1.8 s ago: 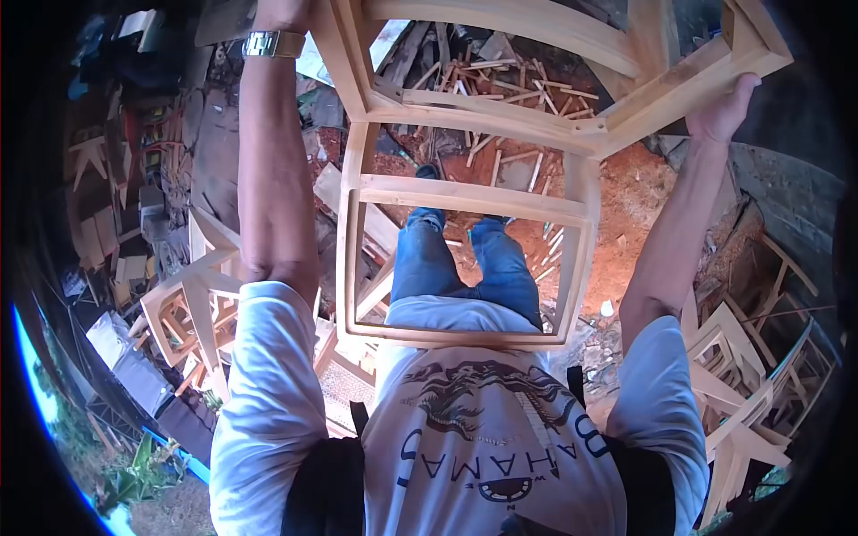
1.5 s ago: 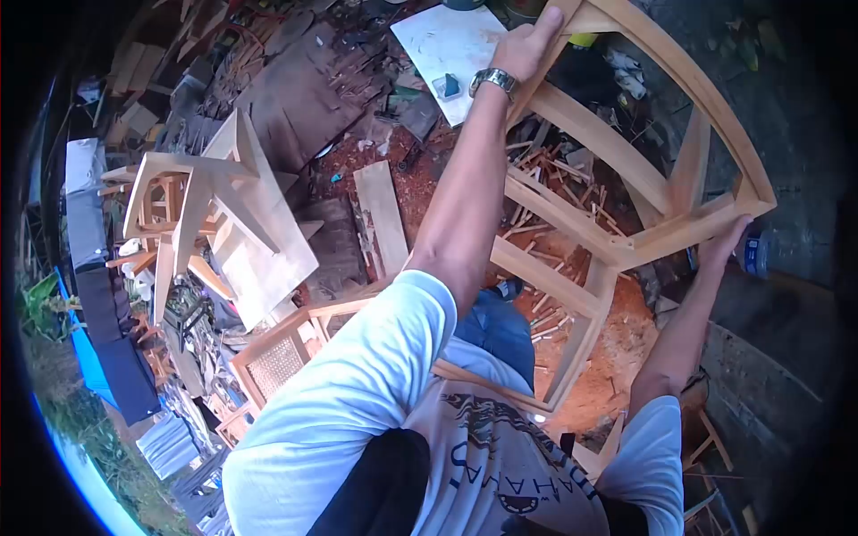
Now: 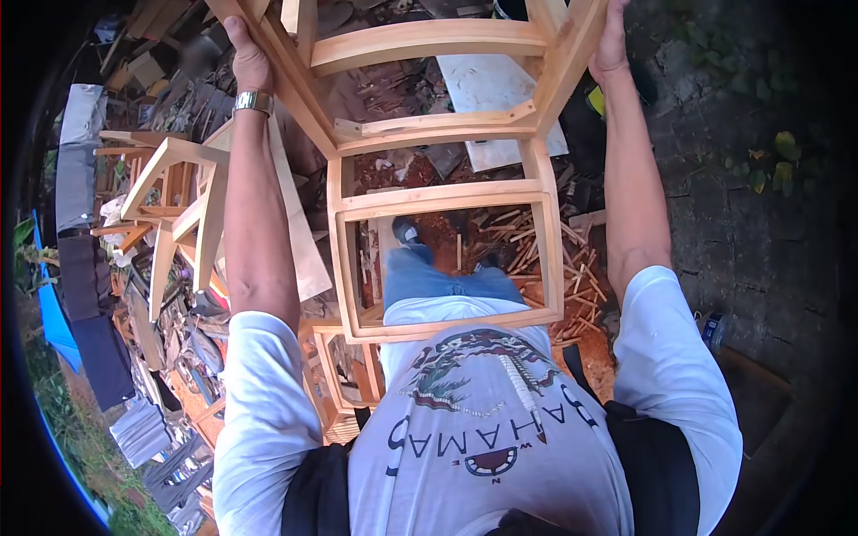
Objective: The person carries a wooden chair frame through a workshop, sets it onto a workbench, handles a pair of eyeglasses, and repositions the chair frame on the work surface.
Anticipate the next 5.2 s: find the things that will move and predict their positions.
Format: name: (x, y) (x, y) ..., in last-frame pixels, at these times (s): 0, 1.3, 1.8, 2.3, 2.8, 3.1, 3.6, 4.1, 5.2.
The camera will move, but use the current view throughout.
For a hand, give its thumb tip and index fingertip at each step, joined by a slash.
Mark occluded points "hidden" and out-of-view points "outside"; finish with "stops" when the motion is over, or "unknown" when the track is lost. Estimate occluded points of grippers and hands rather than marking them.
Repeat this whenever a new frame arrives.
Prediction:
wooden chair frame: (436, 131) outside outside outside outside outside outside outside outside
left hand: (231, 24)/(276, 22) outside outside outside outside outside outside outside outside

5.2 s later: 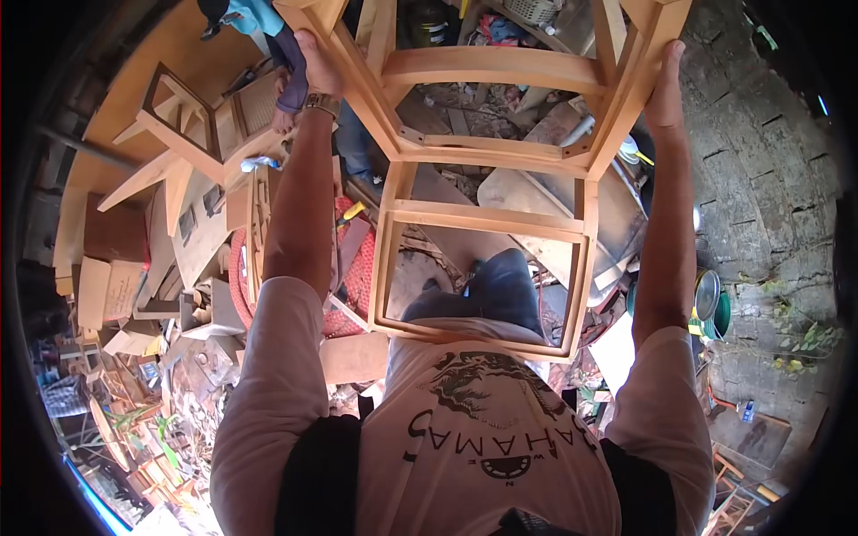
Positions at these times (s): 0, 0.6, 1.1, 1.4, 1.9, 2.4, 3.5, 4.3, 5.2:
wooden chair frame: (496, 155) (502, 113) (512, 65) (492, 53) (447, 11) (425, 10) outside outside outside
left hand: (292, 38)/(339, 29) (324, 21)/(349, 19) outside outside outside outside outside outside outside
right hand: (679, 50)/(644, 41) (628, 21)/(605, 24) outside outside outside outside outside outside outside

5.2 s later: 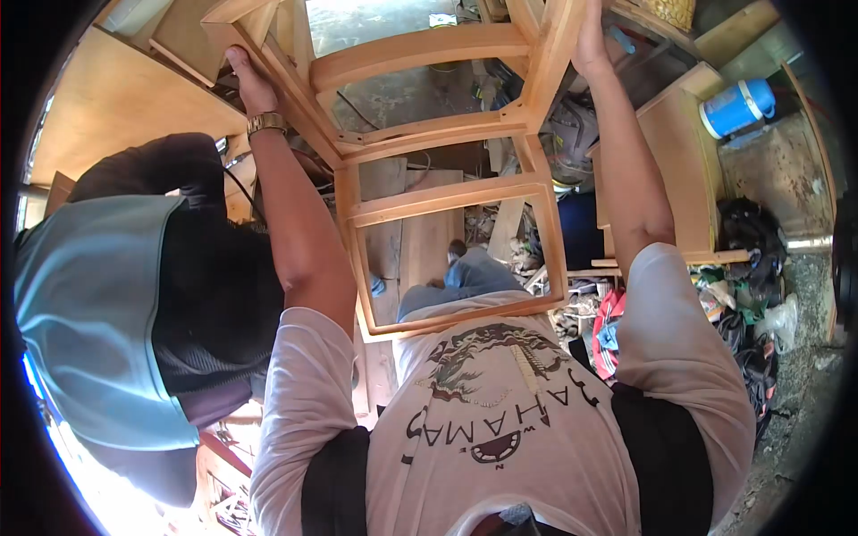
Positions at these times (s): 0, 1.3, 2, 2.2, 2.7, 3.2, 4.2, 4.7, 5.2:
wooden chair frame: (434, 135) (404, 24) (400, 3) (396, 2) (364, 11) outside outside outside outside
left hand: (226, 54)/(262, 41) outside outside outside outside outside outside outside outside

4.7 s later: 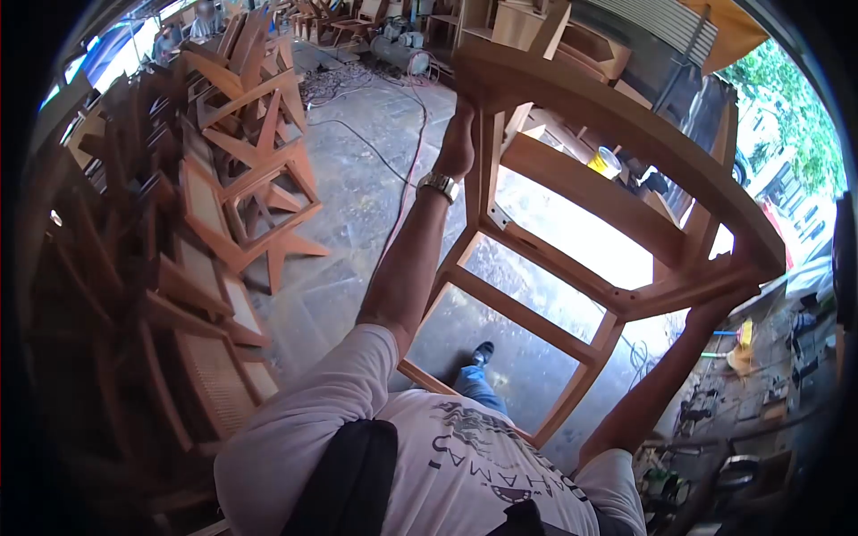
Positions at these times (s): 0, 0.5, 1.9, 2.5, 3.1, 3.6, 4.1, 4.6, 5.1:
wooden chair frame: (550, 264) (566, 106) outside outside outside outside outside outside outside
left hand: (457, 104)/(478, 103) (463, 45)/(472, 43) outside outside outside outside outside outside outside
right hand: (757, 292)/(744, 250) (692, 121)/(686, 115) outside outside outside outside outside outside outside

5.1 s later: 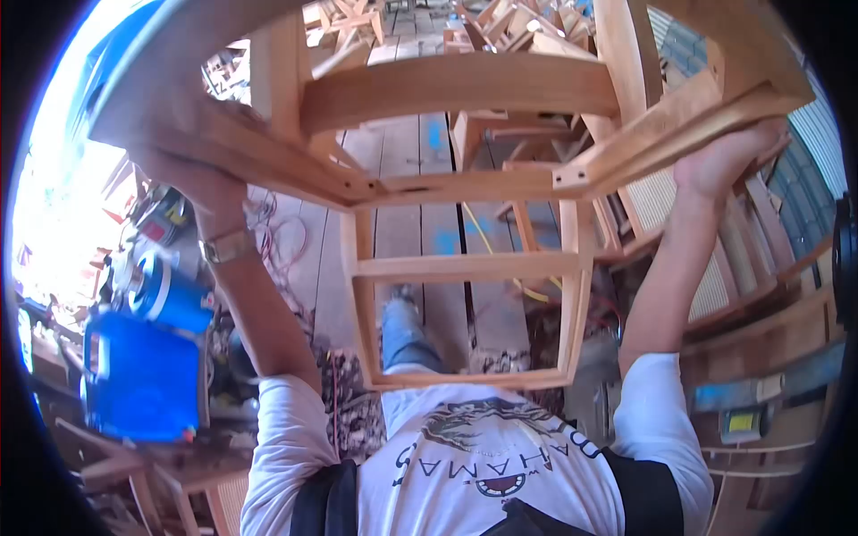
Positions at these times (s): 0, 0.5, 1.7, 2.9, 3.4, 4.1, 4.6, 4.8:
wooden chair frame: (465, 189) outside outside outside outside outside stops
left hand: (128, 160)/(208, 87) (225, 12)/(268, 1) outside outside outside outside outside outside
right hand: (778, 126)/(748, 79) outside outside outside outside stops

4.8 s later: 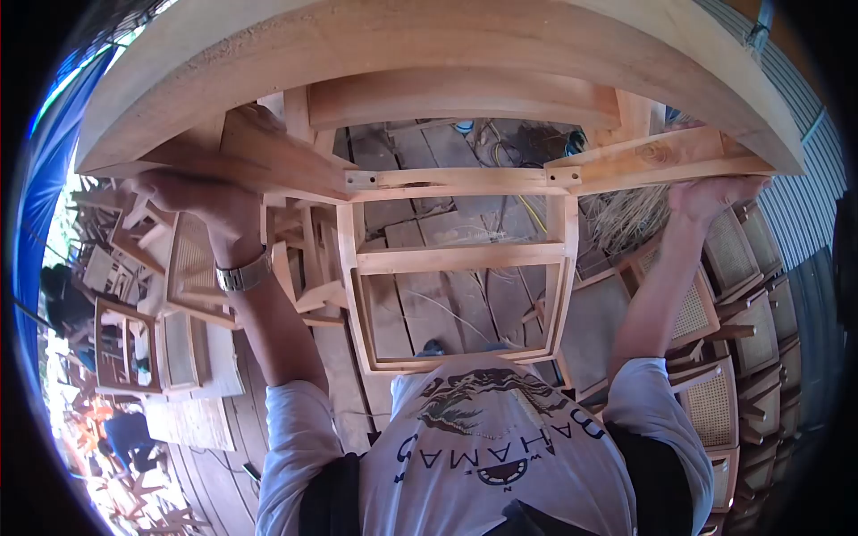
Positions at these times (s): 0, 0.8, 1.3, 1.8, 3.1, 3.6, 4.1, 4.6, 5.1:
wooden chair frame: (460, 182) (433, 1) outside outside (405, 12) (404, 21) (406, 15) (402, 2) (400, 10)
left hand: (139, 203)/(161, 138) (321, 2)/outside outside outside (377, 62)/(375, 70) (376, 43)/(374, 55) (379, 38)/(376, 47) (376, 29)/(375, 41) (370, 39)/(368, 49)
right hand: (764, 192)/(743, 124) outside outside outside outside (449, 34)/(450, 41) (450, 30)/(452, 37) (440, 17)/(444, 23) (436, 22)/(444, 32)

